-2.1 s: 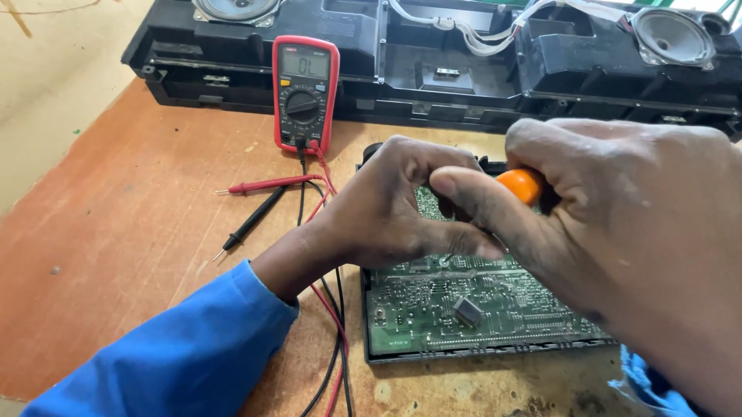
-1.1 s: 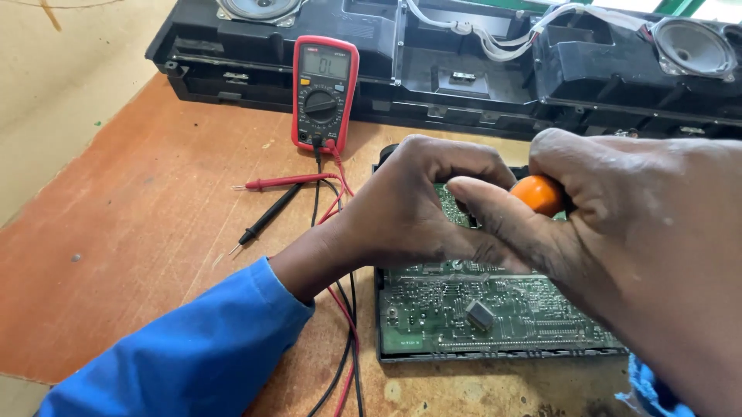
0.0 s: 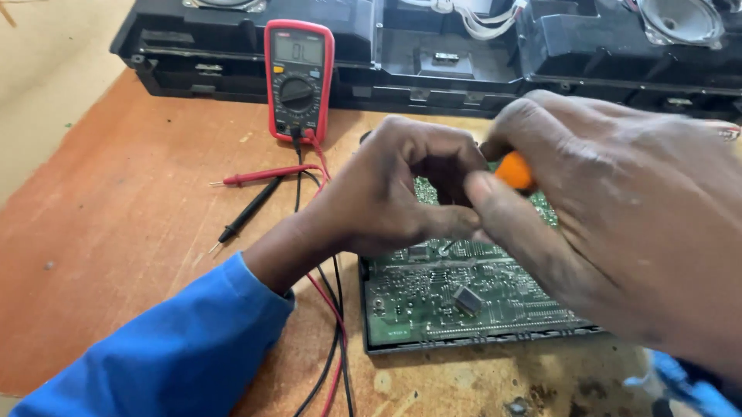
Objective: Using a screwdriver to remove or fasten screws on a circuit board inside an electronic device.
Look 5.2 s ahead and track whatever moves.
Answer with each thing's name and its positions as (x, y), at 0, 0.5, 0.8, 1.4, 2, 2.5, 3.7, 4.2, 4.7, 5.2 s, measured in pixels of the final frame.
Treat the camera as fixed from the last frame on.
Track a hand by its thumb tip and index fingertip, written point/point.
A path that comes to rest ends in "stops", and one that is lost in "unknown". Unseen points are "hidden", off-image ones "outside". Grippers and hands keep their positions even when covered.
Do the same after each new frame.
orange and grey screwdriver: (508, 176) (508, 160) (583, 152) (679, 93) (649, 109) (625, 121) (546, 207) (537, 217) (528, 221) (527, 217)
green circuit board in black plastic tray: (481, 257) (499, 256) (521, 255) (506, 252) (495, 239) (503, 242) (492, 244) (488, 244) stops
left hand: (499, 242)/(480, 214) (488, 239)/(498, 193) (500, 278)/(503, 145) (494, 377)/(536, 213) (455, 348)/(512, 207) (472, 354)/(501, 190) (489, 325)/(501, 189) stops
right hand: (480, 186)/(527, 177) (454, 171)/(546, 191) (565, 149)/(580, 159) (727, 83)/(693, 92) (627, 140)/(623, 133) (609, 139)/(619, 132) (537, 244)/(556, 229) (536, 245)/(550, 243) (571, 244)/(539, 237) (566, 236)/(547, 238)

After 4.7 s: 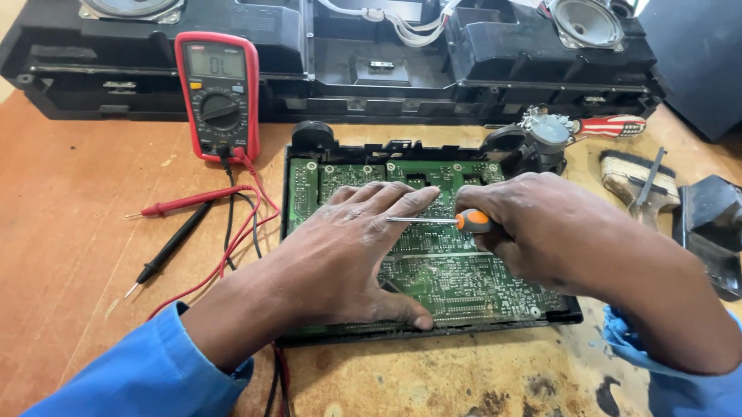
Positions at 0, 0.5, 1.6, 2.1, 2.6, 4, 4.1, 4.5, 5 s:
orange and grey screwdriver: (471, 221) (470, 217) (581, 181) (567, 198) (567, 200) (546, 208) stops
green circuit board in black plastic tray: (424, 246) (424, 245) (438, 238) (442, 239) (440, 240) (439, 243) (442, 244) (437, 246) (426, 245)
left hand: (432, 333)/(436, 187) (432, 333)/(437, 189) (466, 339)/(486, 246) (470, 356)/(491, 252) (469, 359)/(488, 253) (450, 361)/(478, 226) (443, 336)/(474, 222) (431, 208)/(452, 187) (418, 197)/(446, 196)
right hand: (511, 241)/(483, 237) (506, 234)/(490, 237) (562, 206)/(575, 174) (544, 229)/(555, 187) (542, 230)/(553, 191) (549, 182)/(567, 171) (532, 177)/(570, 182) (533, 169)/(560, 188) (549, 167)/(556, 173)

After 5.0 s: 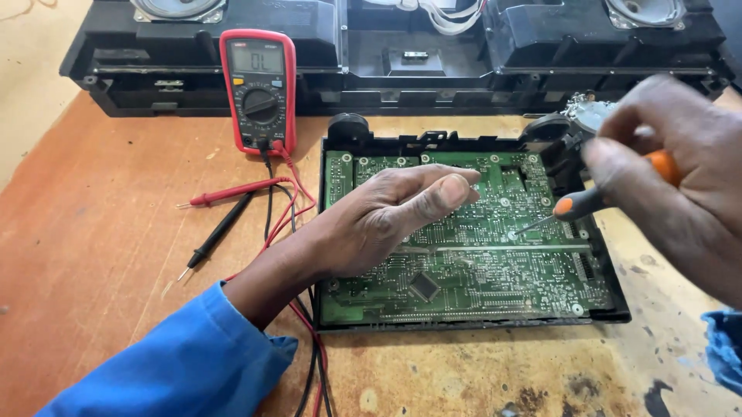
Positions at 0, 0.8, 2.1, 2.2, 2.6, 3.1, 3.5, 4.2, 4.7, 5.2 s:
left hand: (456, 187)/(483, 187) (465, 200)/(483, 191) (422, 141)/(455, 138) (425, 144)/(459, 149) (433, 153)/(466, 173) (445, 159)/(470, 196) (445, 161)/(469, 198) (465, 194)/(469, 176) (470, 243)/(470, 178) (470, 246)/(468, 196)
right hand: (596, 155)/(605, 162) (584, 148)/(605, 176) (599, 161)/(608, 153) (602, 156)/(612, 147) (595, 155)/(608, 134) (599, 148)/(611, 142) (604, 153)/(617, 146) (569, 153)/(605, 175) (563, 173)/(601, 159) (561, 161)/(608, 176)

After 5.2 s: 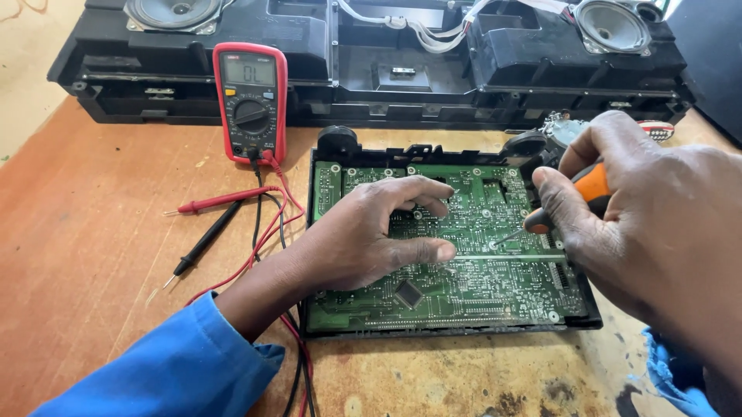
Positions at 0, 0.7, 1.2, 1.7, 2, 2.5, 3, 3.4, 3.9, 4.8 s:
orange and grey screwdriver: (550, 212) (612, 172) (641, 108) (621, 126) (613, 130) (572, 128) (565, 127) (564, 125) (600, 283) (589, 301)
green circuit board in black plastic tray: (445, 243) (446, 239) (448, 239) (448, 239) (447, 239) (446, 241) (445, 238) (444, 242) (437, 238) (429, 241)
left hand: (453, 254)/(452, 206) (459, 288)/(458, 196) (454, 355)/(471, 198) (458, 342)/(469, 199) (460, 339)/(468, 202) (459, 337)/(468, 205) (457, 307)/(465, 198) (420, 169)/(433, 165) (478, 343)/(488, 279) (479, 343)/(482, 285)
right hand: (537, 175)/(579, 190) (594, 142)/(629, 150) (631, 131)/(641, 116) (593, 149)/(596, 141) (596, 143)/(595, 145) (548, 136)/(560, 130) (548, 130)/(558, 129) (557, 133)/(568, 130) (558, 304)/(572, 317) (553, 316)/(561, 323)

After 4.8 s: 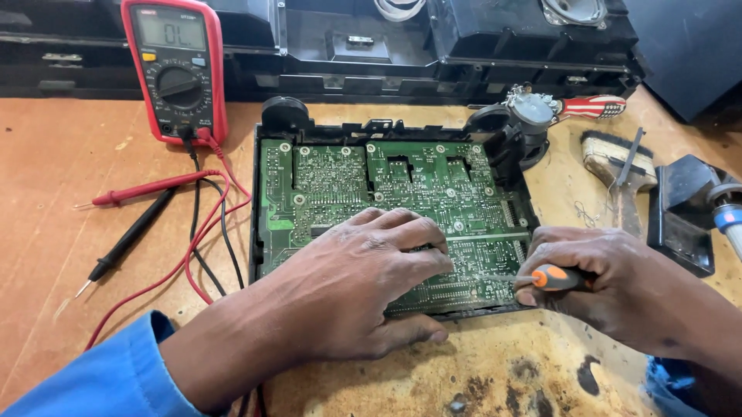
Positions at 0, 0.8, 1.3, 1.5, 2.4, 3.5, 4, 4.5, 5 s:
orange and grey screwdriver: (554, 278) (660, 292) (654, 302) (650, 301) (656, 294) (639, 280) (651, 292) (656, 308) (653, 308)
left hand: (448, 334)/(450, 270) (490, 390)/(525, 324) (504, 408)/(511, 328) (507, 408)/(511, 327) (507, 407)/(514, 329) (495, 416)/(510, 334) (520, 381)/(531, 305) (506, 347)/(533, 253) (508, 349)/(531, 254)
right hand: (520, 295)/(527, 302) (643, 299)/(655, 265) (657, 332)/(649, 285) (661, 355)/(638, 308) (636, 300)/(672, 272) (604, 287)/(654, 248) (620, 291)/(652, 268) (623, 317)/(635, 275) (622, 310)/(634, 281)

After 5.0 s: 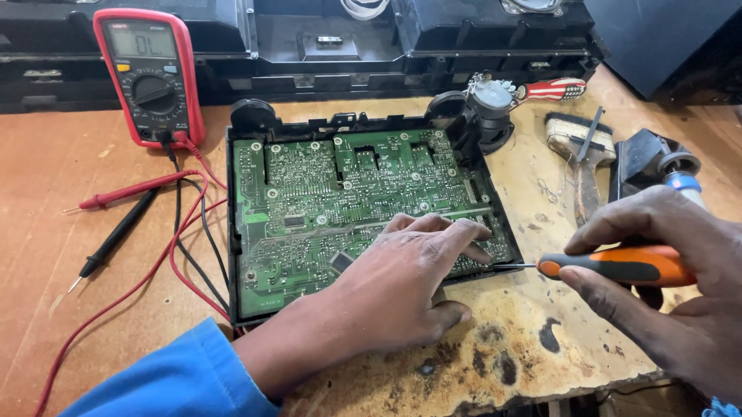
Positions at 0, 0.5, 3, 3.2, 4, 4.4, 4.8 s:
orange and grey screwdriver: (591, 268) (591, 263) (573, 253) stops
left hand: (470, 316)/(489, 229) (469, 316)/(488, 234) (493, 290)/(484, 285) (494, 294)/(486, 284) (486, 295)/(482, 288) stops
right hand: (565, 271)/(576, 245) (564, 264)/(581, 239) (594, 243)/(592, 226) (570, 217)/(600, 255) (575, 215)/(585, 216) (571, 232)/(577, 235) (581, 234)/(584, 218)

